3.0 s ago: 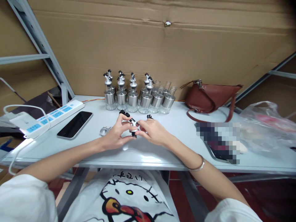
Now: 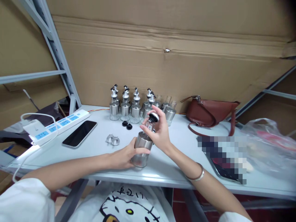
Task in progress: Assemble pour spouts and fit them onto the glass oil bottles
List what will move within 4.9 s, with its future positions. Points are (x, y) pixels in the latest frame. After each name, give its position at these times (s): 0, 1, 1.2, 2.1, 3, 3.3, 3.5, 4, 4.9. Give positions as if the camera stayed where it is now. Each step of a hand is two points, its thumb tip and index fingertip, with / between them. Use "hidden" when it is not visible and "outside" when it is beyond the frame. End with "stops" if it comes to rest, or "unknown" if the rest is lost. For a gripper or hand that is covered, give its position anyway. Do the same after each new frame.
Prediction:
silver pour spout with black stopper and lever: (153, 117) (150, 124) (150, 123) (150, 122) (145, 106) (172, 94) (168, 99) (164, 99) (164, 98)
glass oil bottle with steel sleeve: (142, 148) (142, 150) (142, 152) (142, 152) (140, 135) (162, 116) (162, 116) (159, 114) (158, 114)
left hand: (141, 164)/(150, 152) (141, 169)/(149, 155) (142, 169)/(149, 154) (142, 169)/(148, 152) (137, 150)/(144, 137) (125, 138)/(137, 141) (127, 130)/(130, 129) (129, 141)/(124, 131) (130, 142)/(125, 138)
right hand: (141, 125)/(151, 108) (141, 126)/(142, 120) (143, 125)/(143, 120) (145, 121)/(140, 120) (141, 132)/(141, 114) (158, 116)/(160, 106) (159, 115)/(159, 109) (157, 117)/(158, 108) (160, 102)/(162, 94)

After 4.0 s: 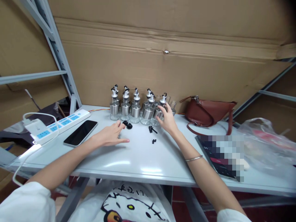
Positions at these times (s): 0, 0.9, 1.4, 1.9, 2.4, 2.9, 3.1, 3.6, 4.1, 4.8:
silver pour spout body: hidden hidden hidden hidden (127, 142) (132, 147) (134, 145) (138, 138) (135, 136) (135, 138)
left hand: (129, 140)/(124, 130) (131, 141)/(125, 137) (130, 136)/(125, 134) (130, 138)/(122, 141) (134, 129)/(129, 144) (139, 134)/(136, 148) (136, 134)/(135, 141) (136, 135)/(134, 132) (136, 132)/(132, 134) (137, 135)/(135, 135)
right hand: (157, 116)/(158, 107) (160, 102)/(161, 94) (159, 107)/(162, 100) (156, 117)/(154, 114) (139, 148)/(139, 132) (129, 154)/(135, 149) (130, 146)/(134, 148) (141, 143)/(142, 145) (149, 137)/(148, 137) (156, 141)/(156, 141)

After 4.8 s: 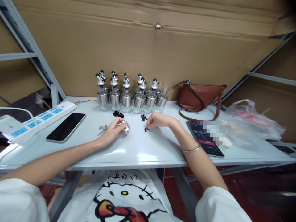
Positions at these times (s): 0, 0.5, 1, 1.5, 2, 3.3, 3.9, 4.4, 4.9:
silver pour spout body: (126, 128) (125, 129) (128, 132) (128, 133) (125, 135) (128, 132) (128, 130) (129, 129) (129, 122)
left hand: (128, 124)/(126, 125) (130, 125)/(126, 126) (133, 130)/(127, 128) (131, 127)/(126, 125) (129, 125)/(120, 124) (132, 141)/(131, 135) (130, 136)/(127, 128) (131, 135)/(130, 128) (124, 120)/(124, 114)
right hand: (149, 129)/(148, 129) (152, 121)/(152, 123) (133, 127)/(135, 125) (132, 132)/(132, 130) (128, 140)/(130, 137) (129, 130)/(130, 123) (130, 125)/(129, 127) (131, 124)/(132, 124) (133, 122)/(132, 121)

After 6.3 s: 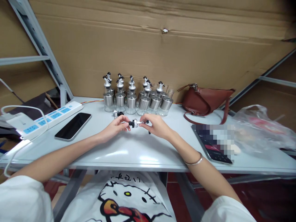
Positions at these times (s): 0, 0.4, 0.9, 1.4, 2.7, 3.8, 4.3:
silver pour spout body: (137, 123) (137, 123) (135, 126) (135, 125) (132, 128) (130, 126) (131, 135)
black ribbed stopper: (131, 124) (132, 124) (130, 127) (131, 125) (129, 128) (127, 126) (127, 133)
left hand: (130, 124)/(129, 123) (132, 125)/(134, 125) (131, 122)/(129, 134) (133, 124)/(130, 130) (130, 127)/(128, 132) (129, 125)/(127, 130) (129, 133)/(127, 134)
right hand: (139, 124)/(141, 124) (140, 123)/(140, 123) (137, 126)/(139, 128) (137, 128)/(137, 126) (134, 129)/(135, 130) (131, 125)/(133, 131) (129, 135)/(133, 140)

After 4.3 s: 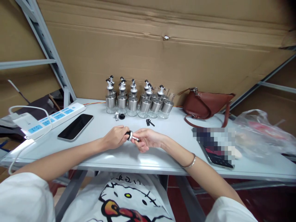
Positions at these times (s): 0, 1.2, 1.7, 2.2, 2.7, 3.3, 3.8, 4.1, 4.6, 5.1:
silver pour spout body: (132, 136) (125, 135) (127, 133) (127, 136) (129, 132) (130, 132) (133, 140) (132, 133) stops
black ribbed stopper: (128, 134) (125, 131) (124, 132) (125, 134) (127, 132) (126, 132) (129, 141) (128, 132) (125, 131) (127, 130)
left hand: (130, 134)/(128, 136) (125, 126)/(122, 136) (126, 129)/(121, 135) (126, 132)/(122, 137) (129, 125)/(125, 137) (127, 126)/(123, 138) (126, 140)/(124, 143) (129, 129)/(126, 133) (130, 129)/(125, 135) (126, 125)/(126, 130)
right hand: (131, 136)/(134, 142) (126, 139)/(130, 141) (126, 129)/(129, 140) (128, 133)/(130, 142) (130, 136)/(133, 138) (131, 133)/(133, 136) (130, 136)/(137, 145) (131, 132)/(134, 139) (135, 131)/(133, 130) (131, 133)/(132, 138)

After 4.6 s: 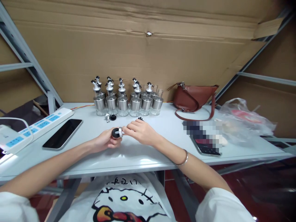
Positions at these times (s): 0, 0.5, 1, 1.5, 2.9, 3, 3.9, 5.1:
silver pour spout body: (121, 132) (122, 132) (124, 132) (124, 127) (126, 131) (126, 131) (123, 130) (122, 127)
black ribbed stopper: (116, 133) (117, 132) (119, 132) (119, 126) (121, 131) stops
left hand: (121, 130)/(116, 137) (115, 127)/(116, 132) (119, 135)/(119, 131) (121, 128)/(119, 127) (121, 133)/(124, 131) (121, 132)/(123, 129) (121, 132)/(122, 131) (124, 134)/(125, 127)
right hand: (126, 131)/(124, 131) (121, 134)/(123, 139) (123, 129)/(126, 138) (123, 128)/(127, 134) (124, 128)/(128, 136) (123, 128)/(127, 134) (124, 131)/(125, 138) (143, 116)/(139, 116)

